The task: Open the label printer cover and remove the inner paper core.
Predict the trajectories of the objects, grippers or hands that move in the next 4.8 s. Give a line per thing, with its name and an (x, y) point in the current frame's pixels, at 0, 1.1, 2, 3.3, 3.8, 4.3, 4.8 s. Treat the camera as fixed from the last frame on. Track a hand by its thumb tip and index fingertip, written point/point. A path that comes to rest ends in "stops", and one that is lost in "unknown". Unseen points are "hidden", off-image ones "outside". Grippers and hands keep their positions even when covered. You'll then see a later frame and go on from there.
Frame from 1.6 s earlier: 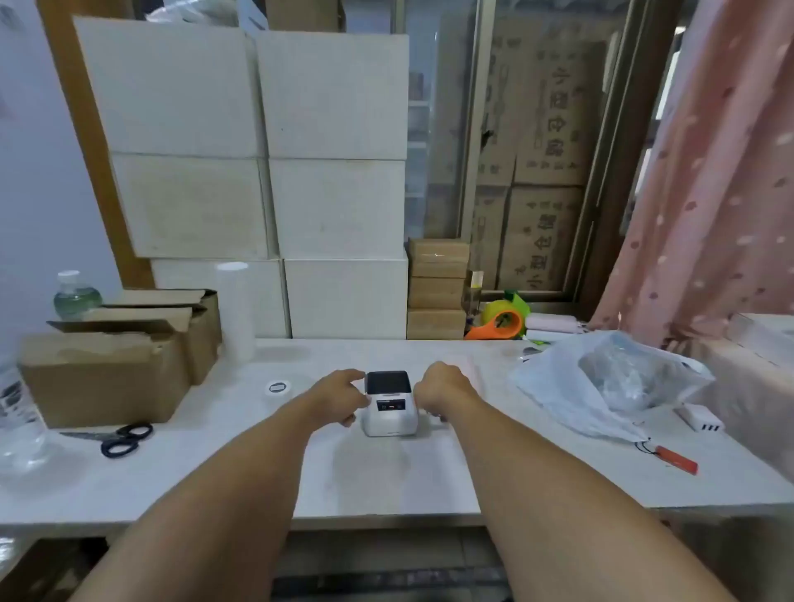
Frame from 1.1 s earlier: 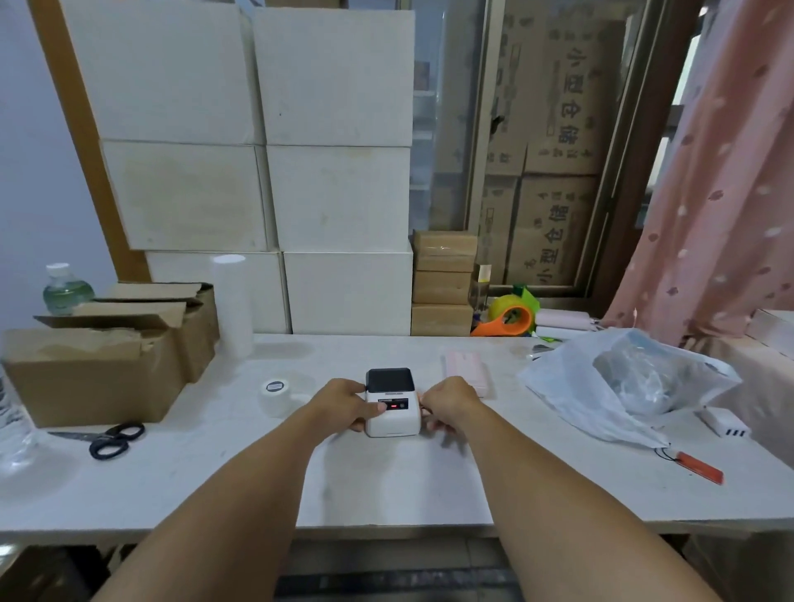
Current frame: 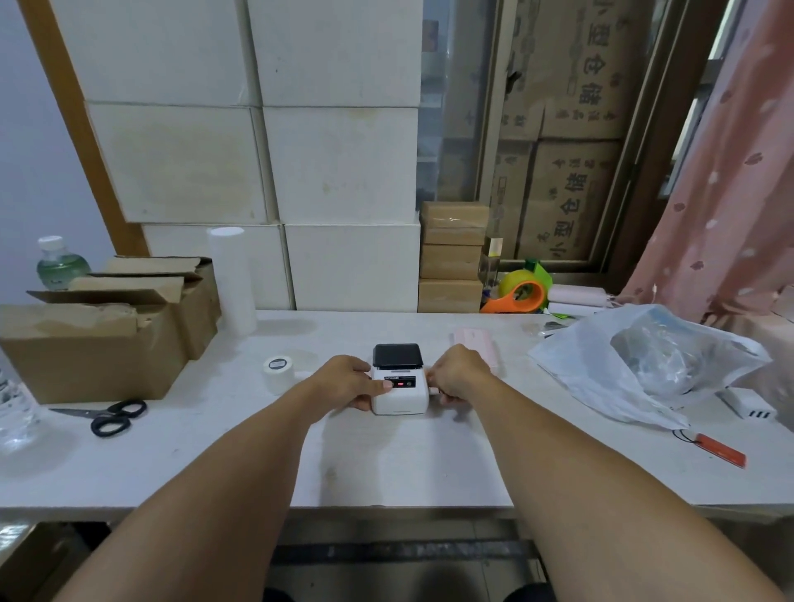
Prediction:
white label printer with black cover: (399, 381) (417, 376) (404, 374) (398, 361) (394, 365) (395, 367) (399, 369)
left hand: (391, 386)/(373, 377) (368, 352)/(382, 340) (372, 356)/(380, 352) (377, 335)/(365, 348) (378, 356)/(370, 364) stops
right hand: (438, 382)/(432, 387) (440, 333)/(439, 339) (433, 346)/(422, 340) (407, 354)/(408, 358) (404, 363)/(398, 365) stops

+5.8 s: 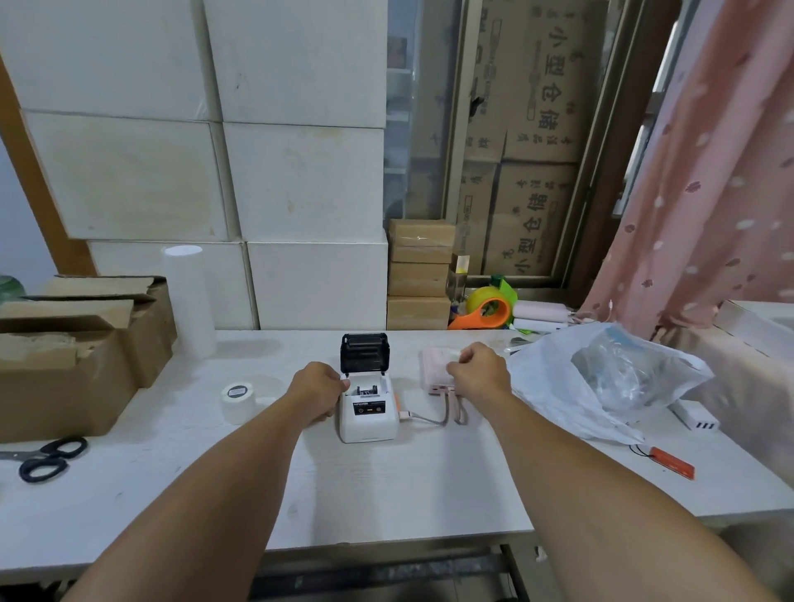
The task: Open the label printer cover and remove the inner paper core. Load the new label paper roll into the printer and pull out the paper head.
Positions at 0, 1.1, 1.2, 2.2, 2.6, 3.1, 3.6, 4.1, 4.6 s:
white label paper roll: (238, 400) hidden hidden (247, 392) (292, 363) (341, 340) (351, 342) (362, 323) (360, 320)
left hand: (342, 381)/(337, 395) (269, 386)/(261, 373) (262, 404)/(247, 390) (255, 404)/(242, 395) (304, 349)/(285, 364) (346, 328)/(337, 346) (356, 326)/(348, 345) (377, 340)/(364, 304) (365, 324)/(348, 306)
right hand: (454, 365)/(459, 363) (459, 344)/(467, 338) (442, 345)/(448, 340) (406, 368)/(406, 362) (339, 379)/(348, 355) (341, 350)/(351, 323) (347, 357)/(359, 344) (366, 326)/(369, 339) (361, 315)/(371, 337)

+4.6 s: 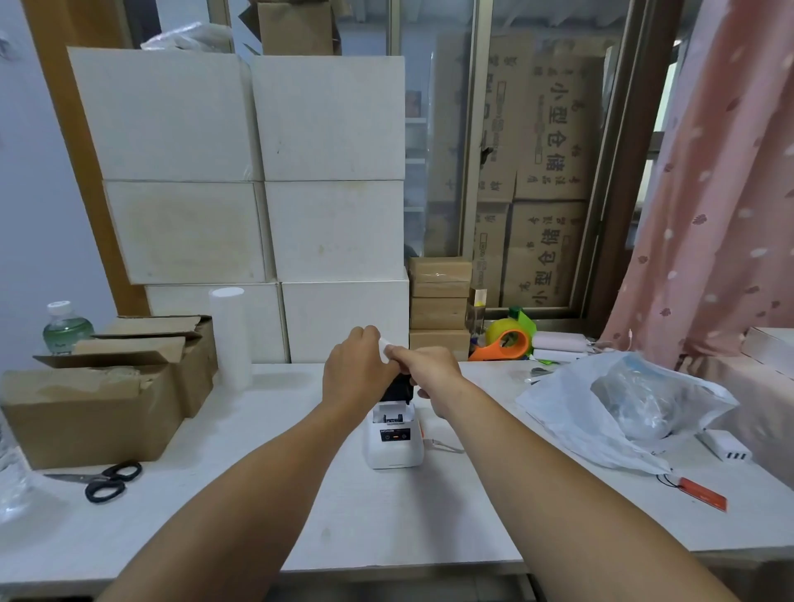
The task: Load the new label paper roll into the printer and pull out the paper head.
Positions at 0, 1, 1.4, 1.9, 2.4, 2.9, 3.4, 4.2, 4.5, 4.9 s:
white label paper roll: (386, 351) (397, 352) (392, 356) (382, 359) (388, 354) (392, 359) (390, 362) (385, 367) (384, 370) (400, 363)
left hand: (391, 356)/(375, 339) (377, 323)/(383, 340) (383, 332)/(385, 341) (377, 320)/(370, 345) (377, 333)/(382, 344) (377, 346)/(379, 351) (376, 339)/(381, 352) (378, 342)/(374, 368) (373, 350)/(368, 375) (390, 344)/(389, 364)
right hand: (387, 347)/(396, 367) (407, 338)/(410, 344) (395, 331)/(393, 340) (393, 338)/(397, 351) (398, 340)/(398, 348) (401, 351)/(402, 351) (400, 350)/(400, 357) (392, 360)/(398, 369) (390, 364)/(396, 373) (405, 349)/(411, 355)

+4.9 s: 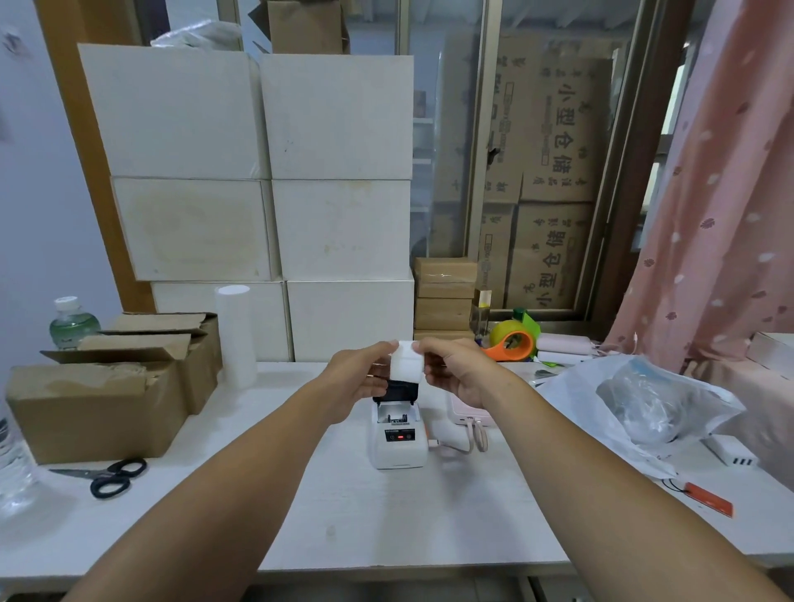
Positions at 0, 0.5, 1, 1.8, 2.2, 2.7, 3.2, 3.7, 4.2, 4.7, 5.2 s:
white label paper roll: (406, 364) (394, 359) (402, 350) (402, 348) (396, 348) (394, 346) (402, 364) (400, 379) (401, 386) (404, 401) (397, 409)
left hand: (396, 344)/(394, 365) (391, 345)/(386, 361) (406, 346)/(398, 359) (416, 357)/(389, 356) (407, 353)/(385, 360) (406, 352)/(382, 356) (394, 347)/(391, 362) (388, 367)/(388, 376) (383, 364)/(384, 386) (390, 409)/(369, 419) (378, 414)/(372, 421)
right hand: (411, 350)/(417, 355) (403, 359)/(402, 365) (409, 350)/(411, 355) (407, 360)/(411, 354) (400, 349)/(406, 353) (395, 345)/(402, 350) (407, 357)/(412, 358) (400, 362)/(403, 375) (403, 383)/(410, 386) (406, 398)/(415, 400) (400, 410)/(412, 412)

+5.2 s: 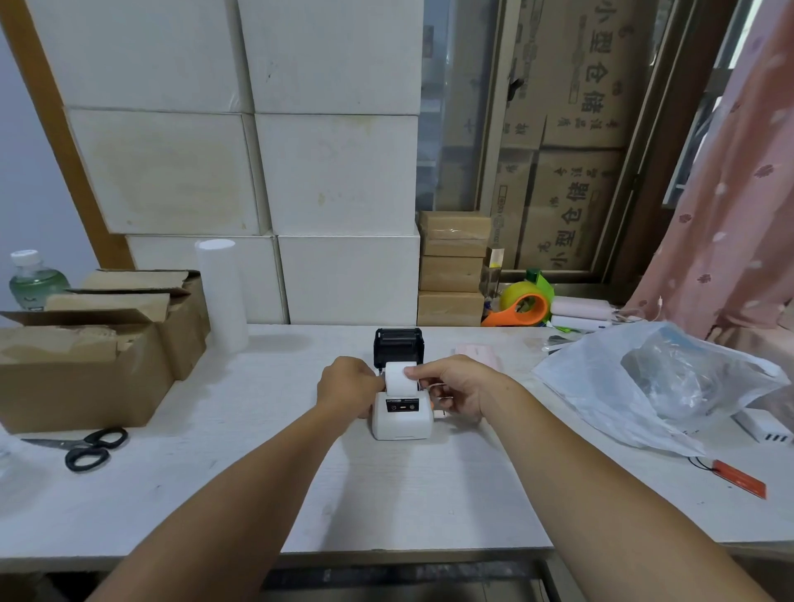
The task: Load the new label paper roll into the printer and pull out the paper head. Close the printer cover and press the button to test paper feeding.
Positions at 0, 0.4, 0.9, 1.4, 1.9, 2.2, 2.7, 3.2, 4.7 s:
left hand: (380, 384)/(373, 390) (382, 383)/(375, 385) (377, 381)/(382, 372) (381, 374)/(391, 371) (387, 374)/(395, 374) (385, 377)/(393, 373) (386, 376)/(388, 375) (373, 367)/(371, 372) (386, 399)/(390, 391)
right hand: (403, 379)/(417, 381) (408, 389)/(419, 387) (402, 388)/(420, 387) (401, 391)/(417, 395) (409, 383)/(422, 390) (428, 333)/(422, 320) (410, 338)/(410, 324) (416, 356)/(408, 368) (418, 358)/(421, 359)

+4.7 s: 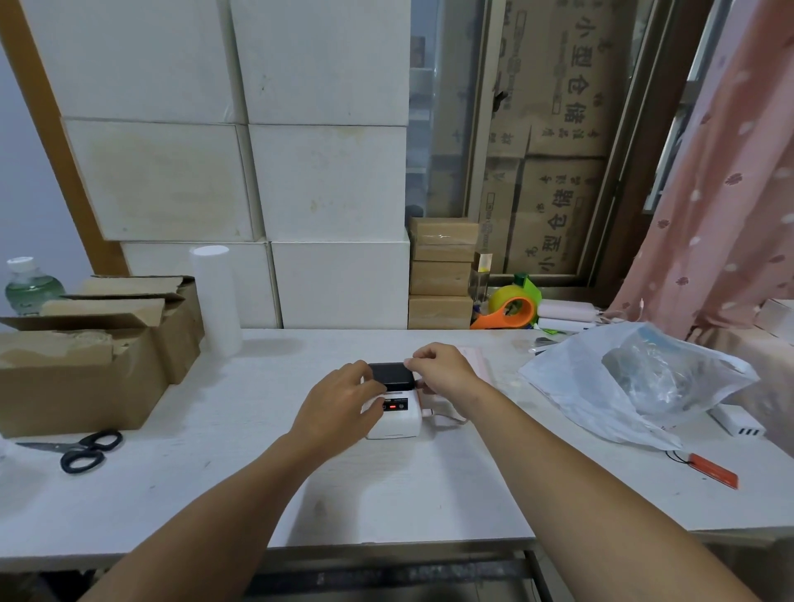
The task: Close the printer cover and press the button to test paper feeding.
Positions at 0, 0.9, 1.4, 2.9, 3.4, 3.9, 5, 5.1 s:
left hand: (376, 399)/(380, 392) (371, 376)/(379, 376) (384, 371)/(387, 360) (382, 392)/(375, 394) (392, 419)/(374, 399) (388, 417)/(369, 410) (389, 415)/(372, 368) (389, 415)/(372, 368)
right hand: (408, 359)/(411, 360) (404, 348)/(404, 338) (408, 348)/(409, 332) (407, 335)/(401, 329) (407, 336)/(403, 346) (404, 375)/(403, 366) (401, 388)/(408, 387) (400, 388)/(409, 388)

